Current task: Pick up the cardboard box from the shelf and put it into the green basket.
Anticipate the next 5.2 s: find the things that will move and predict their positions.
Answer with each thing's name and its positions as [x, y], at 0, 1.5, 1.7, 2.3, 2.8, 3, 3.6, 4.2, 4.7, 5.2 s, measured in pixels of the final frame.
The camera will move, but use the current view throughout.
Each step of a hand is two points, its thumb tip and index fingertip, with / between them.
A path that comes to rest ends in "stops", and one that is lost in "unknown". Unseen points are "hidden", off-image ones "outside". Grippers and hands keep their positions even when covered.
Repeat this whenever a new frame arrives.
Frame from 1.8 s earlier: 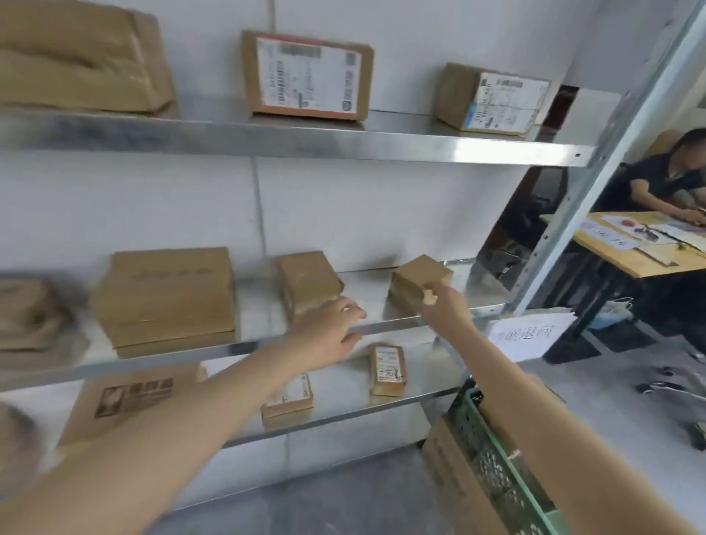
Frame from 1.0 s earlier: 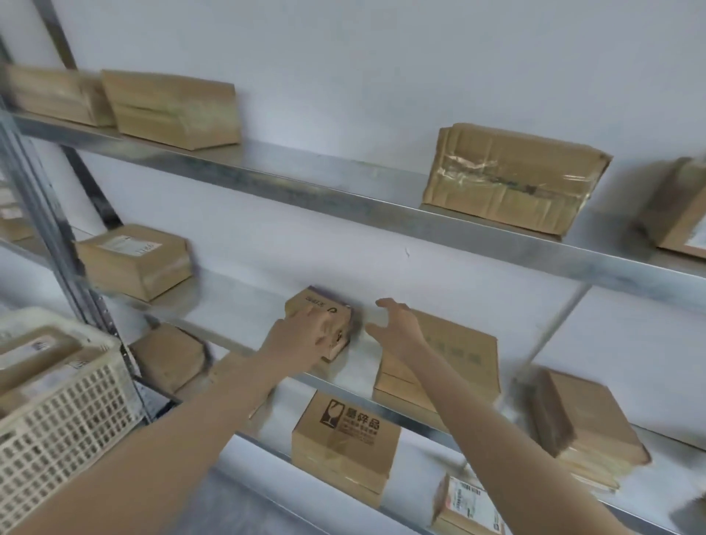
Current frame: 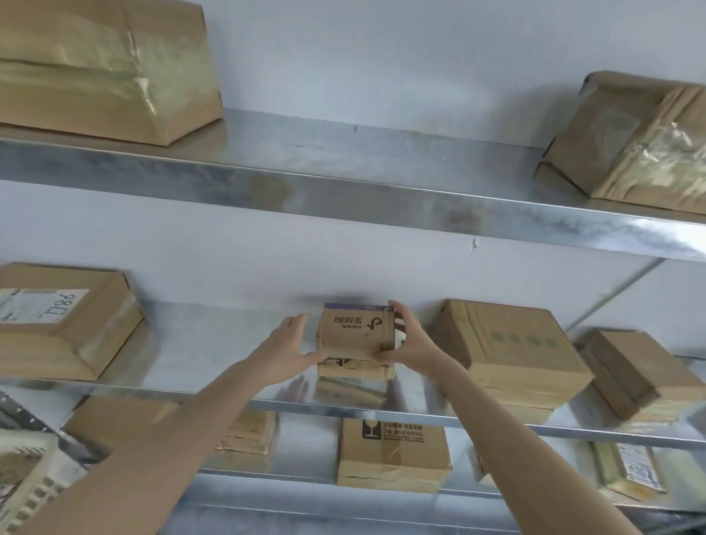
small printed cardboard box with blue-and-white label: [355, 335] [371, 300] [365, 299] [354, 316] [357, 316] [358, 316] [346, 338] [348, 342] stops
flat cardboard box with green lettering and handwritten label: [512, 353] [512, 353] [512, 353] [512, 353] [512, 353] [512, 353] [512, 353] [512, 353] [506, 353] [525, 347]
left hand: [329, 351]/[311, 311] [357, 324]/[337, 312] [369, 322]/[336, 300] [351, 312]/[323, 268] [346, 318]/[328, 282] [344, 312]/[330, 290] [324, 312]/[318, 337] [371, 317]/[360, 302] [492, 329]/[452, 325] [502, 337]/[485, 326]
right hand: [373, 359]/[388, 305] [394, 333]/[397, 300] [382, 349]/[381, 311] [375, 373]/[360, 341] [384, 359]/[373, 342] [386, 354]/[374, 335] [365, 359]/[375, 315] [417, 343]/[427, 308] [570, 345]/[564, 359] [596, 347]/[557, 355]

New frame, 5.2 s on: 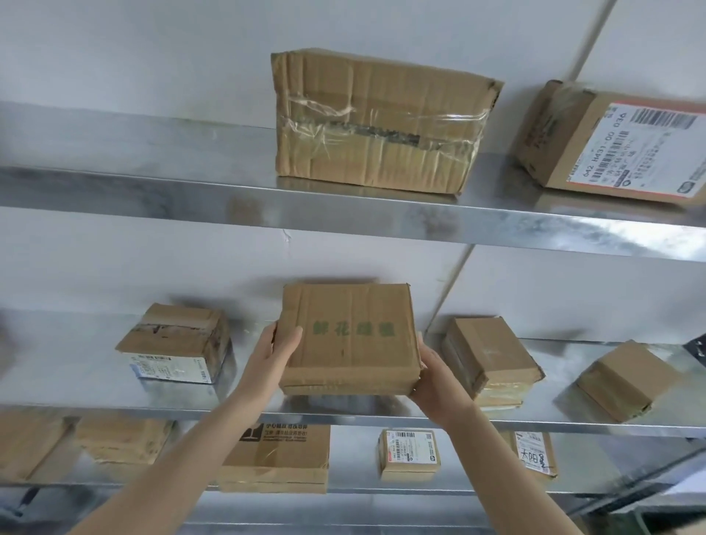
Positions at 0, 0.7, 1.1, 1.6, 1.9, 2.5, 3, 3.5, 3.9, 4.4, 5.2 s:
flat cardboard box with green lettering and handwritten label: [350, 338] [343, 336] [341, 348] [341, 359] [342, 354] [353, 332] [351, 331] [337, 348] [325, 326] [377, 362] outside
left hand: [301, 328]/[299, 318] [329, 336]/[277, 300] [384, 354]/[309, 293] [357, 374]/[316, 304] [347, 380]/[311, 305] [264, 322]/[273, 294] [308, 339]/[296, 301] [284, 338]/[263, 287] [282, 353]/[237, 305] [283, 354]/[300, 339] outside
right hand: [406, 333]/[391, 344] [361, 361]/[402, 317] [328, 399]/[412, 320] [395, 369]/[391, 346] [389, 374]/[328, 369] [362, 385]/[357, 345] [368, 425]/[370, 348] [398, 401]/[399, 329] [370, 386]/[371, 339] [435, 412]/[431, 365] outside

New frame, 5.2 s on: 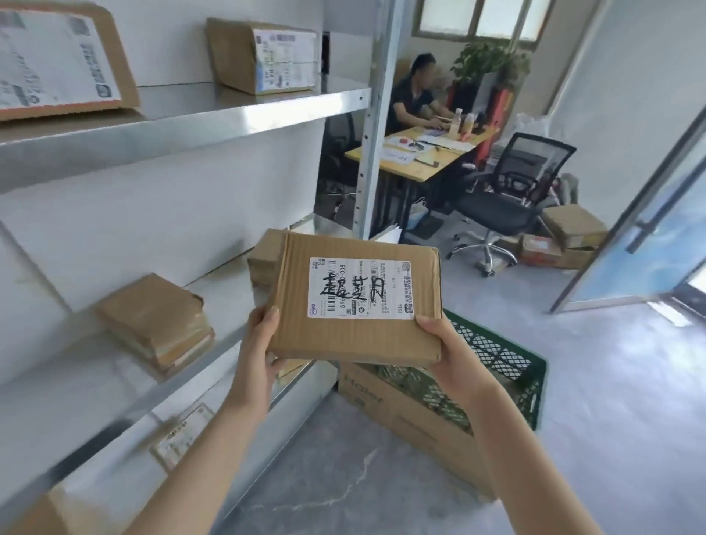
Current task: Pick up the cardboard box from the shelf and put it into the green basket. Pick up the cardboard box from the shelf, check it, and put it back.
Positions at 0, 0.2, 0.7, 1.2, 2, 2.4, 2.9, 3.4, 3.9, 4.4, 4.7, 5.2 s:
flat cardboard box with green lettering and handwritten label: [355, 298] [417, 279] [449, 232] [464, 240] [446, 315] [433, 336] [435, 333] [435, 317] [435, 317] hidden hidden hidden
left hand: [282, 312]/[289, 298] [356, 289]/[356, 282] [413, 225]/[407, 228] [439, 240]/[430, 253] [437, 317]/[428, 311] [421, 338]/[415, 331] [425, 337]/[426, 328] [417, 266]/[413, 260] [267, 256]/[263, 242] [61, 376]/[51, 358] [147, 357]/[123, 348] [163, 338]/[140, 320]
right hand: [413, 321]/[401, 298] [465, 306]/[454, 293] [490, 232]/[480, 240] [478, 248]/[489, 256] [436, 305]/[469, 313] [426, 336]/[451, 327] [431, 330]/[442, 326] [424, 268]/[428, 259] [291, 238]/[292, 218] [126, 334]/[168, 281] [161, 304]/[197, 297] [185, 285]/[177, 300]

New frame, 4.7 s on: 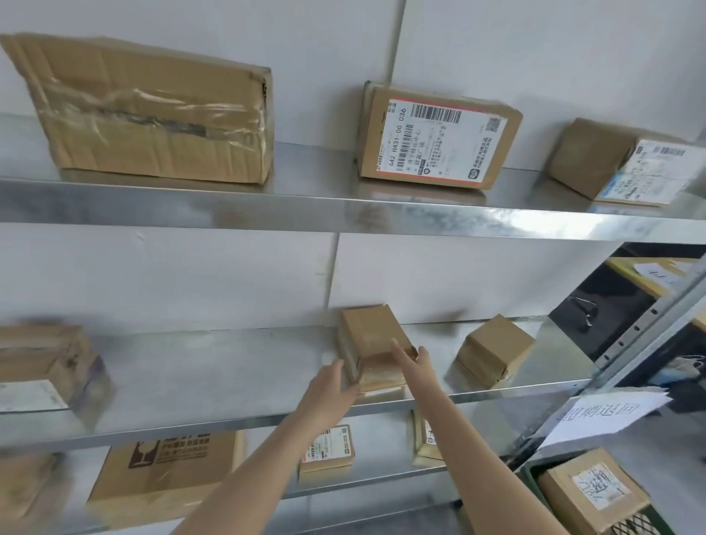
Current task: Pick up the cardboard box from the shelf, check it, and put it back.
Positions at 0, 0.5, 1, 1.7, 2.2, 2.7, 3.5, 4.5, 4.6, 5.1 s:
small taped cardboard box marked 7786: [376, 344] [380, 345] [375, 321] [385, 344] [380, 341] [368, 338] [377, 344] [366, 345] stops
left hand: [359, 383]/[344, 360] [377, 375]/[368, 347] [384, 362]/[343, 296] [364, 332]/[338, 299] [346, 321]/[334, 310] [338, 312]/[355, 325] [359, 310]/[355, 311] [355, 330]/[352, 342] [348, 335]/[344, 338] [363, 322]/[340, 300]
right hand: [387, 343]/[410, 348] [415, 339]/[401, 347] [412, 324]/[411, 308] [433, 326]/[430, 336] [413, 342]/[412, 322] [409, 332]/[408, 327] [414, 323]/[399, 326] [396, 334]/[397, 344] [391, 334]/[393, 345] [435, 327]/[437, 327]

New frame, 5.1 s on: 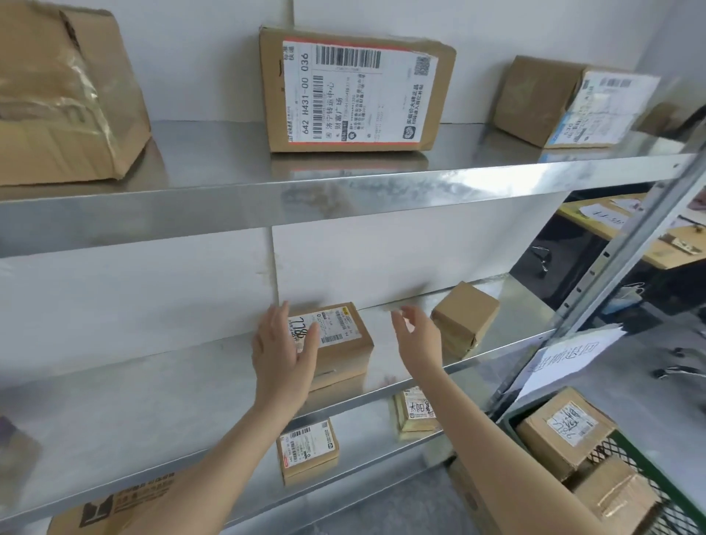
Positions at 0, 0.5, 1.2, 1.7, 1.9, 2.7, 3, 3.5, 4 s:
small narrow cardboard box with scribbled label: [464, 317] [473, 313] [485, 292] [485, 289] [489, 297] [493, 291] [482, 299] [480, 302] [496, 305]
left hand: [314, 322]/[286, 300] [490, 347]/[442, 299] [491, 310]/[445, 282] [482, 300]/[466, 305] [492, 309]/[451, 287] [489, 313]/[464, 297] [470, 310]/[460, 314] [467, 306]/[450, 317] [413, 312]/[389, 303]
right hand: [397, 310]/[400, 309] [501, 294]/[508, 293] [524, 278]/[497, 286] [494, 292]/[473, 289] [493, 305]/[486, 291] [512, 303]/[486, 303] [497, 302]/[482, 313] [490, 306]/[479, 319] [444, 279]/[444, 265]

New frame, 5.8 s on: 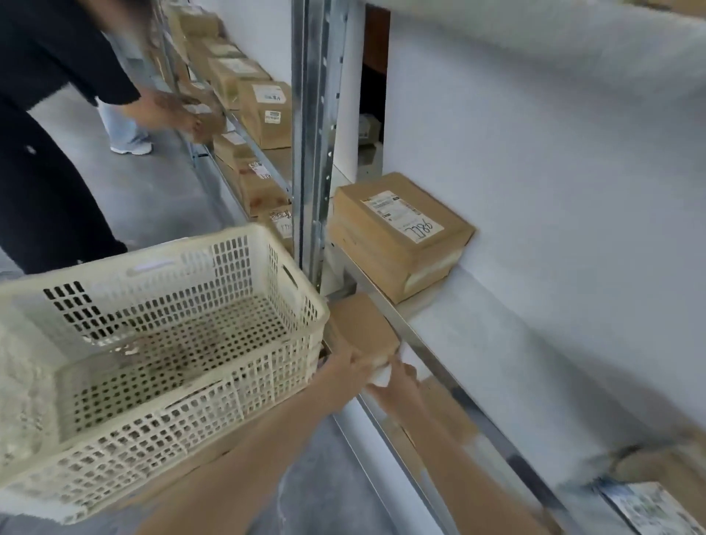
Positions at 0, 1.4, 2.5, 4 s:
medium taped cardboard box with long white label: [362, 329] [365, 349] [356, 350] [358, 376]
left hand: [372, 365]/[362, 361] [371, 371]/[353, 332] [325, 356]/[336, 357] [343, 357]/[357, 367]
right hand: [362, 379]/[390, 352] [396, 341]/[400, 344] [377, 365]/[380, 359] [367, 388]/[378, 382]

